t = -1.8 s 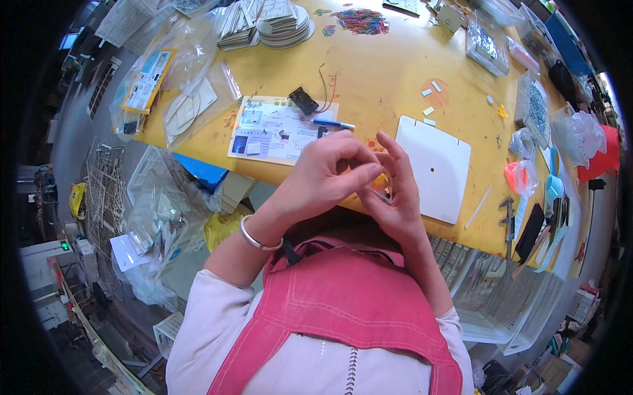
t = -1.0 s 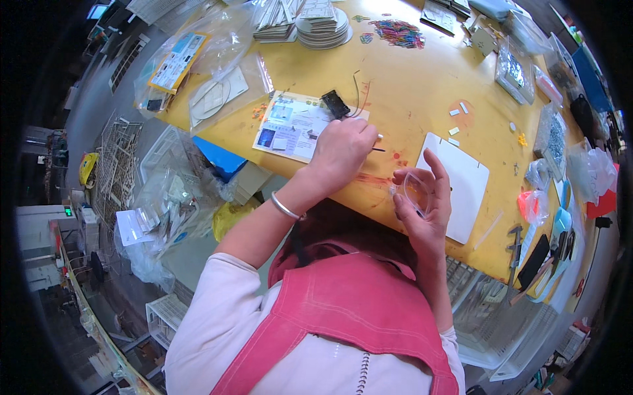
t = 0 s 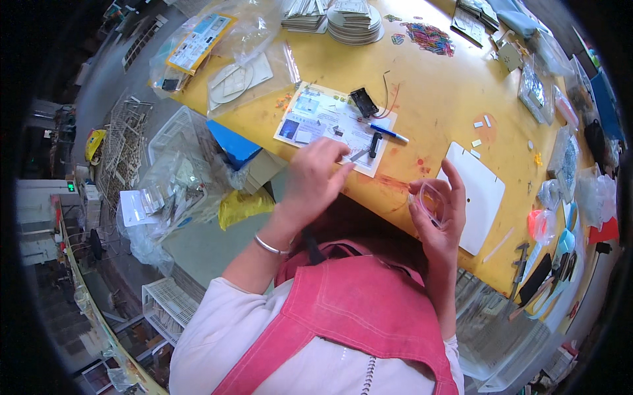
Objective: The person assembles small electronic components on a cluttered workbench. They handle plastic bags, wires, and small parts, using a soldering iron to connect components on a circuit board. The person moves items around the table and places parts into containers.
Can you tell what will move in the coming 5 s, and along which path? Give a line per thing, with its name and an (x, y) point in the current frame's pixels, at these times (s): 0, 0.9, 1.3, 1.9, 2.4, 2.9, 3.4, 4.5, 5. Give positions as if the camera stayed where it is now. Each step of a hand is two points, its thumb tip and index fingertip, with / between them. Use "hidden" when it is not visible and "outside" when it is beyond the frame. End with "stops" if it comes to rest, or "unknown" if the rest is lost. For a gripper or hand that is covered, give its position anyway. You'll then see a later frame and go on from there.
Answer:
small clear zip bag: (431, 204) (426, 203) (424, 203) (424, 201) (424, 200) (426, 202) (427, 201) (417, 199) (421, 199)
small thin metal piece: (358, 155) hidden hidden (352, 116) (345, 118) (359, 107) hidden (422, 164) (421, 177)
left hand: (351, 165)/(347, 156) (347, 153)/(344, 150) (344, 151)/(340, 147) (345, 128)/(349, 123) (342, 120)/(347, 121) (349, 104)/(351, 103) (350, 112)/(350, 106) (419, 165)/(418, 163) (418, 181)/(416, 177)
right hand: (413, 203)/(444, 160) (408, 204)/(438, 159) (407, 202)/(435, 159) (406, 201)/(434, 158) (410, 200)/(436, 158) (410, 202)/(438, 161) (410, 200)/(437, 159) (398, 199)/(429, 156) (402, 193)/(438, 154)

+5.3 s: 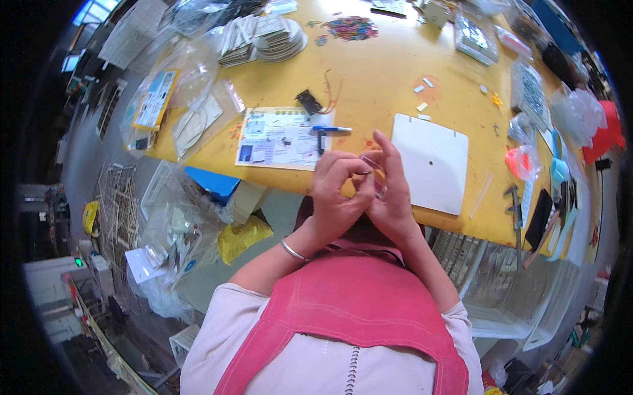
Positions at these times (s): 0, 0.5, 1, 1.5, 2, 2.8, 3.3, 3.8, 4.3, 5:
left hand: (368, 174)/(365, 169) (365, 180)/(365, 168) (271, 139)/(270, 134) (274, 137)/(269, 137) (281, 142)/(283, 138) (285, 140)/(287, 137) (281, 138)/(282, 134) (277, 136)/(277, 136) (275, 135)/(277, 129) (277, 133)/(275, 134)

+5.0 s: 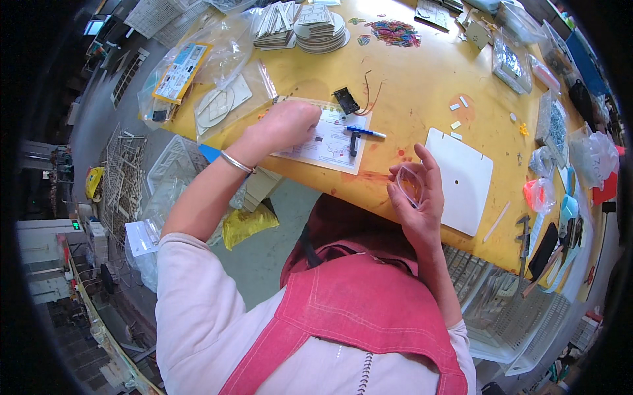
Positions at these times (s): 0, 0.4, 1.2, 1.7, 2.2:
small clear zip bag: (409, 186) (410, 186) (409, 199) (415, 190) (419, 186)
left hand: (307, 127)/(305, 127) (306, 127)/(306, 122) (400, 196)/(408, 189) (361, 169)/(373, 156) (254, 143)/(249, 128)
right hand: (392, 187)/(416, 146) (392, 187)/(416, 145) (381, 198)/(411, 144) (398, 185)/(427, 146) (404, 180)/(442, 152)

